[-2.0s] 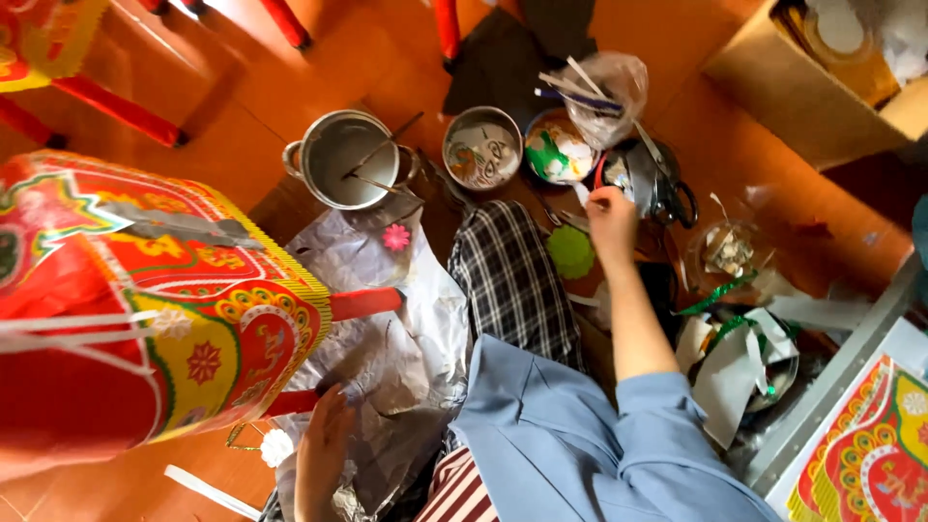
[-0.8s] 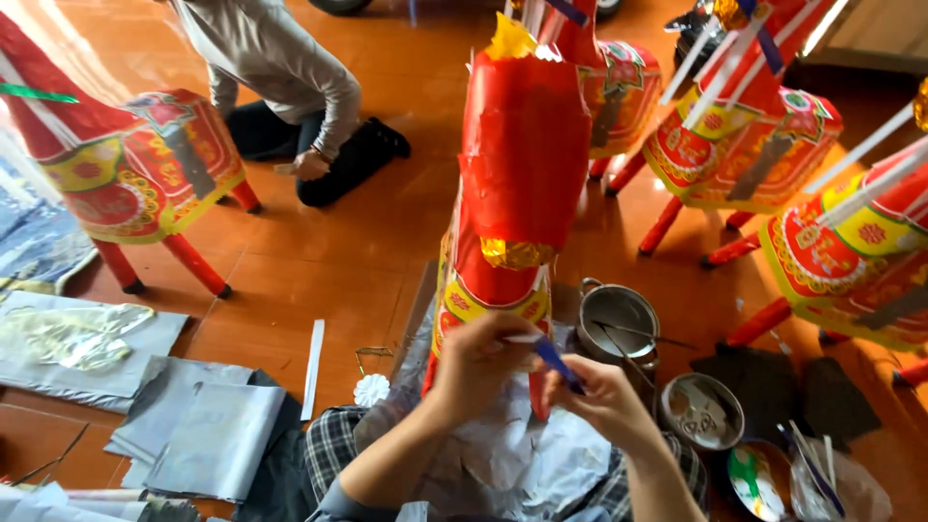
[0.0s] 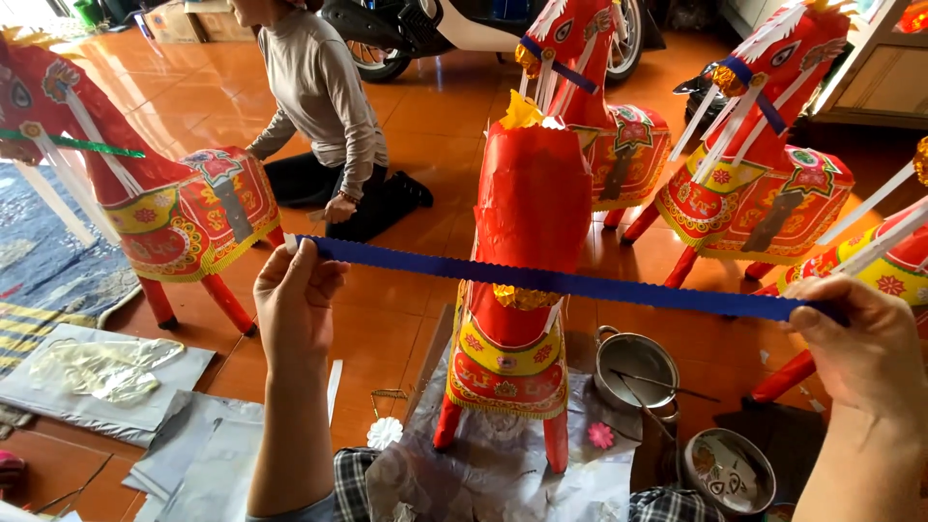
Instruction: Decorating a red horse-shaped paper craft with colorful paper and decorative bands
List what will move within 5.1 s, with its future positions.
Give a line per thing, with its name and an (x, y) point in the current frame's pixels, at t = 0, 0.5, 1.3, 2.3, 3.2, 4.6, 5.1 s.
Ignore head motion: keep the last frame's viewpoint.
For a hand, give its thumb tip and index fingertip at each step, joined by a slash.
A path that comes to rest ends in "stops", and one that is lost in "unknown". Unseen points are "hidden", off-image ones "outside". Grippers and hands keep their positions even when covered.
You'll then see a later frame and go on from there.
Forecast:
blue serrated paper band: (551, 283) (565, 286) (509, 279) (499, 284) (531, 285) (515, 278) (522, 275)
left hand: (309, 246)/(306, 253) (350, 259)/(346, 265) (462, 240)/(458, 242) (477, 242)/(475, 242) (481, 242)/(477, 244) (465, 258)/(467, 234) (478, 261)/(482, 247)
right hand: (790, 318)/(800, 296) (764, 308)/(767, 296) (572, 263)/(569, 261) (549, 262)/(555, 262) (564, 273)/(545, 266) (573, 266)/(563, 245) (575, 276)/(575, 274)

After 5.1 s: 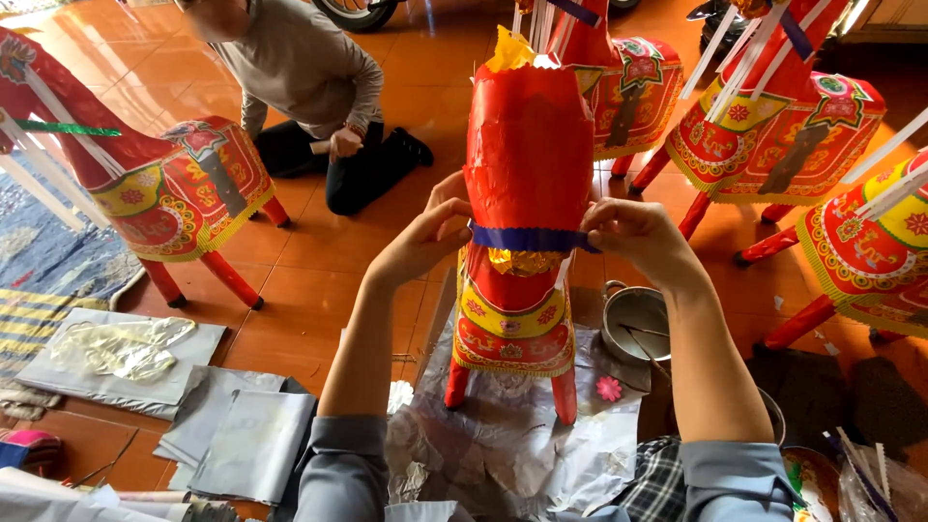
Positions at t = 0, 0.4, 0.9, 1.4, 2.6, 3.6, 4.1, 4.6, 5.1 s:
blue serrated paper band: (526, 239) (523, 243) (514, 242) (507, 246) (472, 262) (477, 260) (499, 252) (486, 250) (470, 251)
left hand: (475, 231)/(480, 216) (461, 227)/(460, 224) (454, 224)/(451, 223) (453, 219)/(454, 219) (465, 228)/(468, 222) (452, 217)/(452, 208) (444, 212)/(446, 216) (444, 211)/(446, 218) (436, 213)/(439, 210)
right hand: (583, 241)/(583, 238) (596, 247)/(592, 237) (583, 231)/(581, 220) (562, 207)/(562, 201) (605, 315)/(608, 310) (525, 235)/(525, 217) (513, 236)/(509, 216) (512, 227)/(508, 216) (510, 229)/(510, 223)

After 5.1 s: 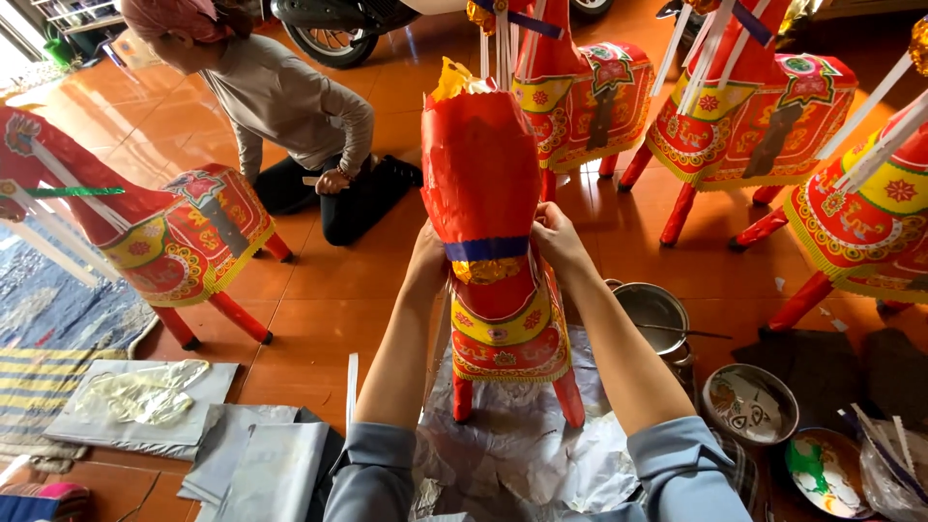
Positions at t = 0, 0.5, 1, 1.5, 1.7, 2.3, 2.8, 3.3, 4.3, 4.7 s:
left hand: (450, 217)/(453, 215) (430, 234)/(435, 218) (434, 244)/(465, 219) (419, 255)/(444, 234) (423, 257)/(451, 235) (435, 257)/(452, 232) (423, 261)/(451, 235) (418, 256)/(439, 228) (412, 244)/(447, 228) (411, 312)/(443, 295)
right hand: (522, 224)/(521, 219) (549, 230)/(544, 207) (537, 251)/(539, 210) (551, 277)/(542, 249) (541, 274)/(532, 242) (543, 270)/(534, 244) (546, 268)/(531, 247) (540, 245)/(528, 220) (552, 230)/(525, 232) (574, 304)/(559, 284)

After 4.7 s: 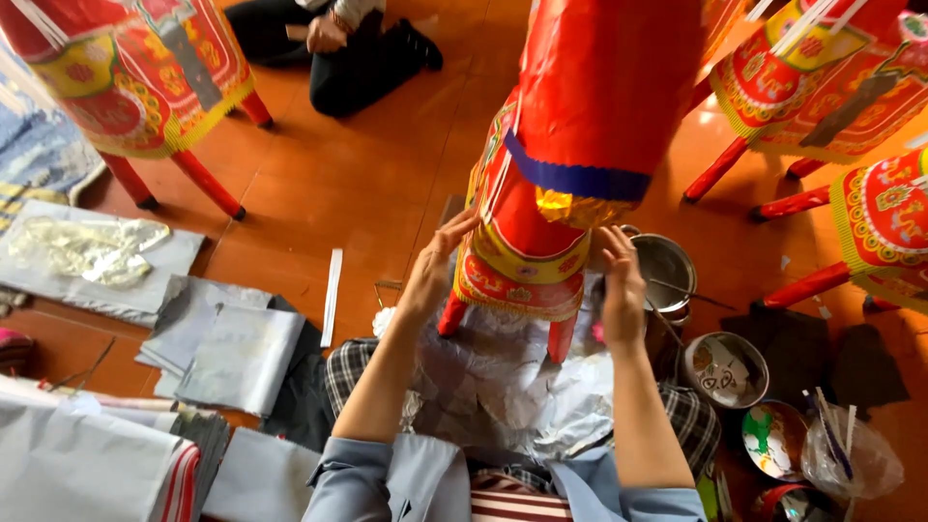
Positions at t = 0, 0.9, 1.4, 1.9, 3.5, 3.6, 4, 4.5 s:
white paper fringe strip: (332, 297) (332, 297) (332, 297) (332, 297) (339, 325) (353, 267) (387, 278) (476, 366)
left hand: (437, 229)/(473, 215) (537, 279)/(482, 222) (527, 267)/(480, 221) (415, 307)/(401, 280) (349, 265)/(336, 267) (352, 263)/(343, 266) (383, 265)/(378, 256) (503, 337)/(489, 326)
right hand: (628, 259)/(606, 229) (492, 321)/(490, 308) (485, 313)/(487, 301) (583, 366)/(580, 362) unknown

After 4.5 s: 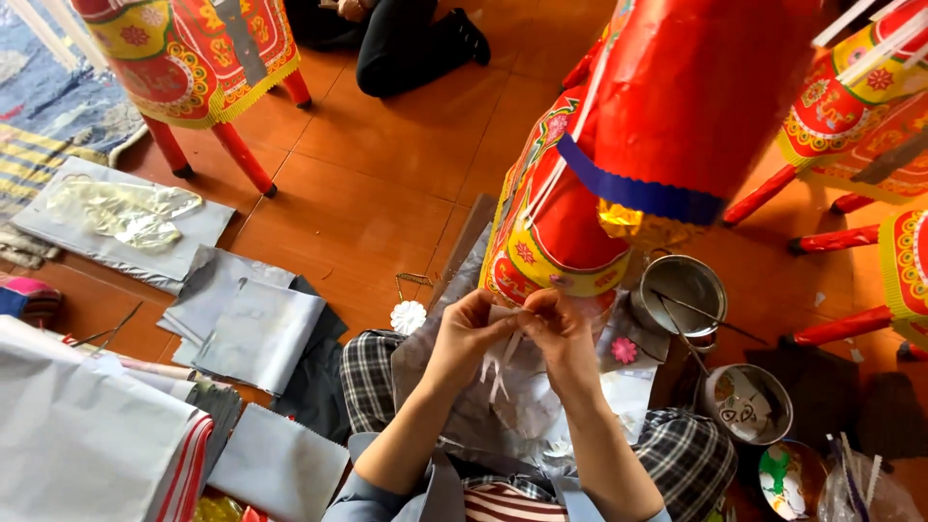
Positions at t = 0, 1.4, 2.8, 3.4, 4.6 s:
white paper fringe strip: (497, 348) (571, 349) (577, 332) (549, 370) (544, 211)
white paper fringe strip: hidden hidden (665, 305) (694, 332) (728, 266)
left hand: (528, 322)/(515, 310) (587, 347)/(588, 335) (591, 334)/(594, 312) (606, 348)/(612, 319) (554, 190)/(561, 143)
right hand: (517, 315)/(524, 308) (594, 353)/(593, 342) (673, 302)/(675, 286) (642, 335)/(624, 330) (758, 236)/(761, 201)

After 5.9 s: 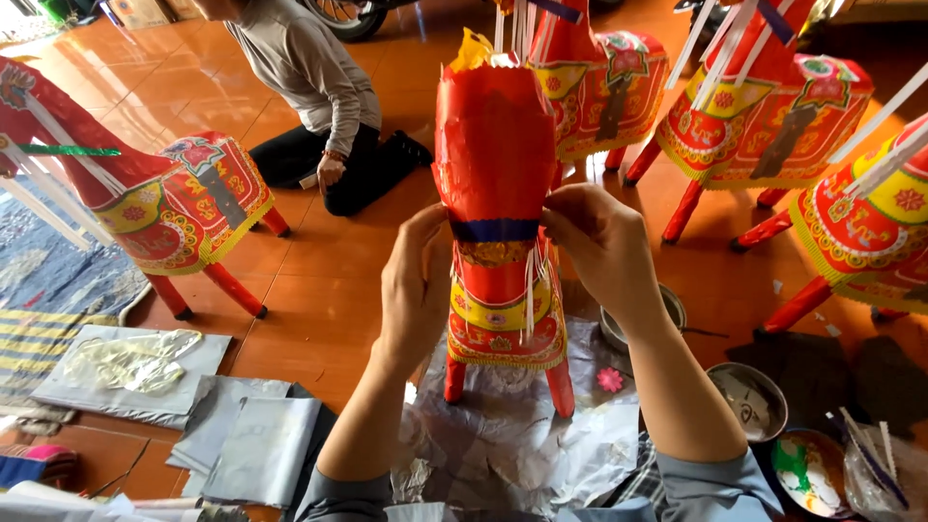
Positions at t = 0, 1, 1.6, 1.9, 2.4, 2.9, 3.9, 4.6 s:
white paper fringe strip: (454, 276) (457, 297) stops
left hand: (438, 242)/(441, 207) (431, 272)/(439, 221) (406, 260)/(430, 219) (399, 264)/(423, 225) (426, 320)/(420, 297) (483, 355)/(431, 306) (445, 357)/(418, 331) (526, 447)/(534, 432)
right hand: (541, 216)/(545, 202) (555, 248)/(536, 231) (557, 242)/(539, 222) (559, 249)/(551, 225) (570, 308)/(571, 305) (547, 364)/(553, 342) (479, 397)/(485, 395) (801, 500)/(795, 499)

